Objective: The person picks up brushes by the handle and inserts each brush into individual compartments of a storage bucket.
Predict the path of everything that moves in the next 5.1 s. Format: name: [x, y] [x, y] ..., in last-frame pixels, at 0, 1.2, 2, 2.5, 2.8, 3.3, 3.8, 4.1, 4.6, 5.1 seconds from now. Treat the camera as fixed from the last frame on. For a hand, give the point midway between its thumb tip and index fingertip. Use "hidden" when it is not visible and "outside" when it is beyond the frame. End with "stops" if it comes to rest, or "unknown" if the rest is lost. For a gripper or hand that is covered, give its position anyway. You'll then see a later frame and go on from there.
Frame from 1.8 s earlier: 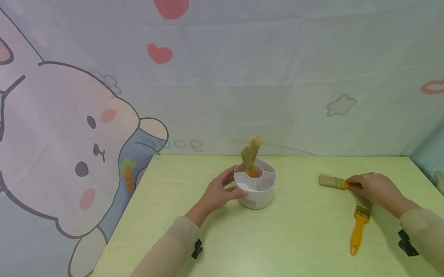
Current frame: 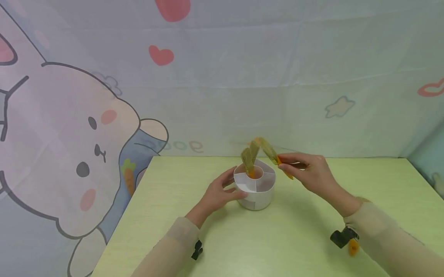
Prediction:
orange-handled paintbrush: [277, 159] [254, 175] [260, 183] [259, 188] [252, 190] stops
right hand: [274, 162] [257, 174] [258, 180] [262, 183] [268, 182] [276, 179] [279, 179] [281, 179] [286, 181] [287, 182]

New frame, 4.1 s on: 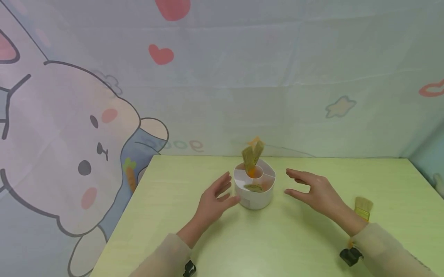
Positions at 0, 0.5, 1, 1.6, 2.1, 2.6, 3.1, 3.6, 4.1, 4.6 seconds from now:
left hand: [232, 182] [237, 183] [238, 181] [238, 178] [235, 177] [233, 192] [244, 195] [242, 192] [240, 186] [238, 182]

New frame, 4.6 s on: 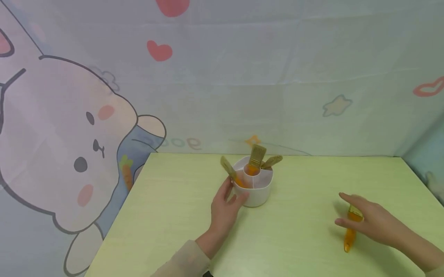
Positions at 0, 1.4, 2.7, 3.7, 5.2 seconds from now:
orange-handled paintbrush: [354, 219] [354, 219] [321, 212] [323, 211] [313, 204]
right hand: [329, 204] [344, 217] [312, 211] [316, 208] [310, 202]

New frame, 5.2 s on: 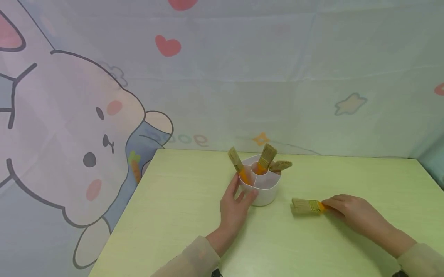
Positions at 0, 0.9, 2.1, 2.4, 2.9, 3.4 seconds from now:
orange-handled paintbrush: [323, 207] [285, 176] [259, 173] [259, 172] [257, 177] [259, 182]
right hand: [319, 204] [280, 176] [255, 174] [257, 175] [256, 179] [260, 175]

